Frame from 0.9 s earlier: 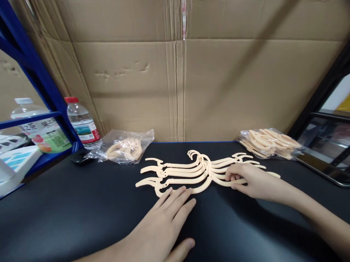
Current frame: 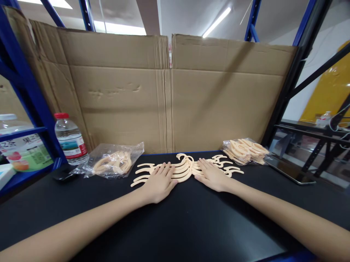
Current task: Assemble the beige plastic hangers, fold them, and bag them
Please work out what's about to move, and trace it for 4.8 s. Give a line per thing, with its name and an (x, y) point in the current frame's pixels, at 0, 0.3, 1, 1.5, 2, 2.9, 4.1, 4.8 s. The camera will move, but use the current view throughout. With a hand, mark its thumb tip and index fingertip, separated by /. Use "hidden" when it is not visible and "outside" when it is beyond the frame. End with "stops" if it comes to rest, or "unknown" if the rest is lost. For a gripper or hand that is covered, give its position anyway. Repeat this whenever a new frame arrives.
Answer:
beige plastic folding hanger: (191, 172) (190, 167) (190, 167) (190, 167) (189, 168) (191, 163) (186, 163) (181, 159)
left hand: (178, 180)/(176, 167) (176, 174)/(175, 163) (177, 208)/(186, 193) outside/(203, 222) outside (167, 194)/(165, 184) (162, 177)/(163, 171) (160, 174)/(160, 170)
right hand: (195, 176)/(197, 162) (193, 170)/(196, 158) (200, 177)/(196, 171) (206, 168)/(203, 169) (206, 169)/(202, 169) (203, 172)/(203, 174) (205, 176)/(200, 175) (216, 166)/(208, 162)

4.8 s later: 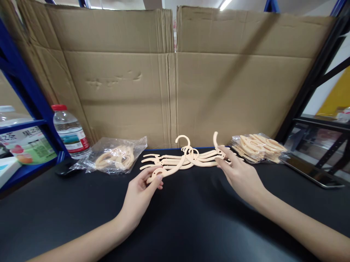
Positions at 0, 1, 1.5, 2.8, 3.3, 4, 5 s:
beige plastic folding hanger: (186, 156) (192, 199) (188, 200) (184, 203) (187, 200) (187, 197) (185, 195)
left hand: (163, 173)/(163, 168) (173, 181)/(173, 178) (179, 187)/(180, 183) (179, 190)/(178, 177) (177, 206)/(185, 189) (175, 200)/(183, 183) (172, 196)/(182, 182)
right hand: (227, 165)/(217, 160) (213, 172)/(212, 164) (204, 197)/(194, 192) (200, 207)/(186, 193) (198, 213)/(185, 191) (198, 208)/(188, 185) (204, 188)/(194, 179)

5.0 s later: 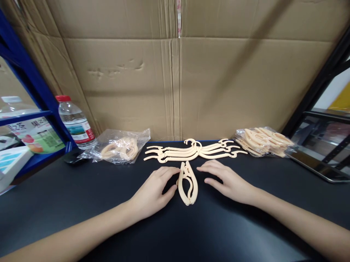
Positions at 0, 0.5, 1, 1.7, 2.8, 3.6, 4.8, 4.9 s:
beige plastic folding hanger: (198, 154) (198, 154) (198, 149) (205, 139) (193, 150) (193, 146) (194, 190) (192, 192)
left hand: (175, 185)/(184, 171) (171, 179)/(179, 171) (169, 177)/(177, 170) (162, 164)/(159, 154) (167, 164)/(168, 153) (166, 163)/(165, 151) (175, 172)/(171, 156) (179, 176)/(176, 162)
right hand: (207, 178)/(197, 169) (220, 160)/(216, 156) (219, 157)/(219, 158) (224, 151)/(219, 148) (222, 155)/(222, 154) (222, 152)/(222, 142) (215, 165)/(218, 166) (210, 176)/(209, 173)

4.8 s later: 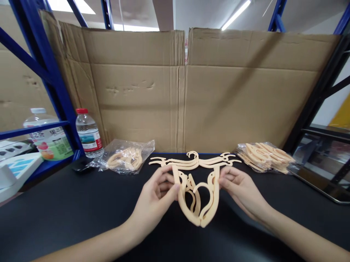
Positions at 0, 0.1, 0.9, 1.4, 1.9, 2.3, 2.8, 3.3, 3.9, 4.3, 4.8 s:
beige plastic folding hanger: (199, 202) (197, 204) (193, 194) (194, 197) (195, 204) (212, 190) (206, 192) stops
left hand: (181, 183)/(177, 168) (185, 188)/(182, 174) (184, 187)/(184, 173) (187, 186)/(186, 174) (188, 190)/(188, 179) (190, 219)/(199, 196) (187, 216)/(199, 205) (187, 213)/(200, 204) (182, 197)/(189, 181) (174, 188)/(181, 184) (174, 188)/(182, 186)
right hand: (218, 179)/(221, 179) (213, 189)/(213, 186) (214, 215)/(196, 187) (213, 226)/(196, 196) (214, 222)/(196, 204) (211, 186)/(206, 185) (212, 197)/(204, 190) (209, 214)/(200, 193) (218, 180)/(214, 171) (224, 170)/(216, 164) (223, 167)/(216, 163)

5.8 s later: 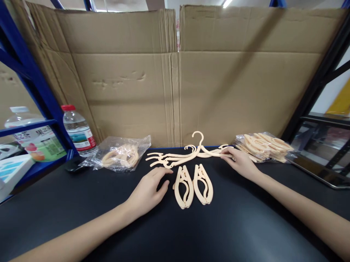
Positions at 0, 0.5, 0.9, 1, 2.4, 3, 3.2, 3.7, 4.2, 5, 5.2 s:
beige plastic folding hanger: (200, 148) (201, 146) (192, 157) (191, 156) (193, 155) (192, 198) (193, 201) (193, 192) (193, 196) (214, 173) (220, 179)
left hand: (167, 181)/(174, 174) (163, 167)/(158, 160) (169, 176)/(166, 157) (167, 174)/(165, 155) (163, 167)/(166, 157) (175, 175)/(173, 165) (183, 183)/(182, 178) (183, 187)/(182, 175) (186, 189)/(186, 179) (191, 208)/(196, 182) (200, 239)/(205, 196)
right hand: (222, 156)/(222, 156) (224, 158)/(223, 154) (219, 166)/(215, 163) (220, 166)/(214, 163) (221, 162)/(218, 154) (216, 173)/(212, 158) (209, 186)/(210, 179) (207, 198)/(192, 184) (205, 208)/(191, 195) (217, 171)/(209, 171) (217, 171)/(216, 177)

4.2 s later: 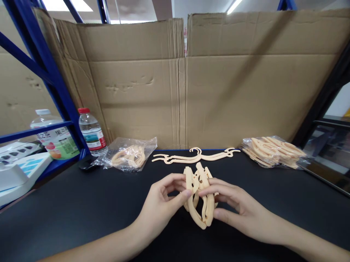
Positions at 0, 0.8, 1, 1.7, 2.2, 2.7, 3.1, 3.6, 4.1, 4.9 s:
beige plastic folding hanger: (188, 189) (188, 189) (188, 188) (181, 185) stops
beige plastic folding hanger: (206, 187) (206, 187) (208, 188) (199, 184) (198, 182) stops
beige plastic folding hanger: (200, 198) (220, 176) (226, 183) (219, 184) (217, 181) stops
beige plastic folding hanger: (201, 156) (201, 156) (201, 156) (201, 156) (201, 156) (201, 156) (201, 156) (202, 158) (210, 141) (199, 157)
left hand: (193, 191)/(193, 180) (197, 210)/(202, 184) (206, 242)/(211, 198) (195, 243)/(203, 197) (193, 234)/(202, 193) (175, 178)/(183, 172) (170, 175)/(177, 170) (169, 176)/(176, 170) (168, 173)/(172, 168) (176, 177)/(177, 162)
right hand: (212, 210)/(198, 196) (223, 174)/(215, 173) (223, 174)/(222, 180) (220, 201)/(213, 180) (216, 202)/(210, 180) (227, 165)/(224, 164) (223, 165)/(217, 157) (222, 162)/(218, 163) (228, 154)/(227, 153) (224, 170)/(218, 167)

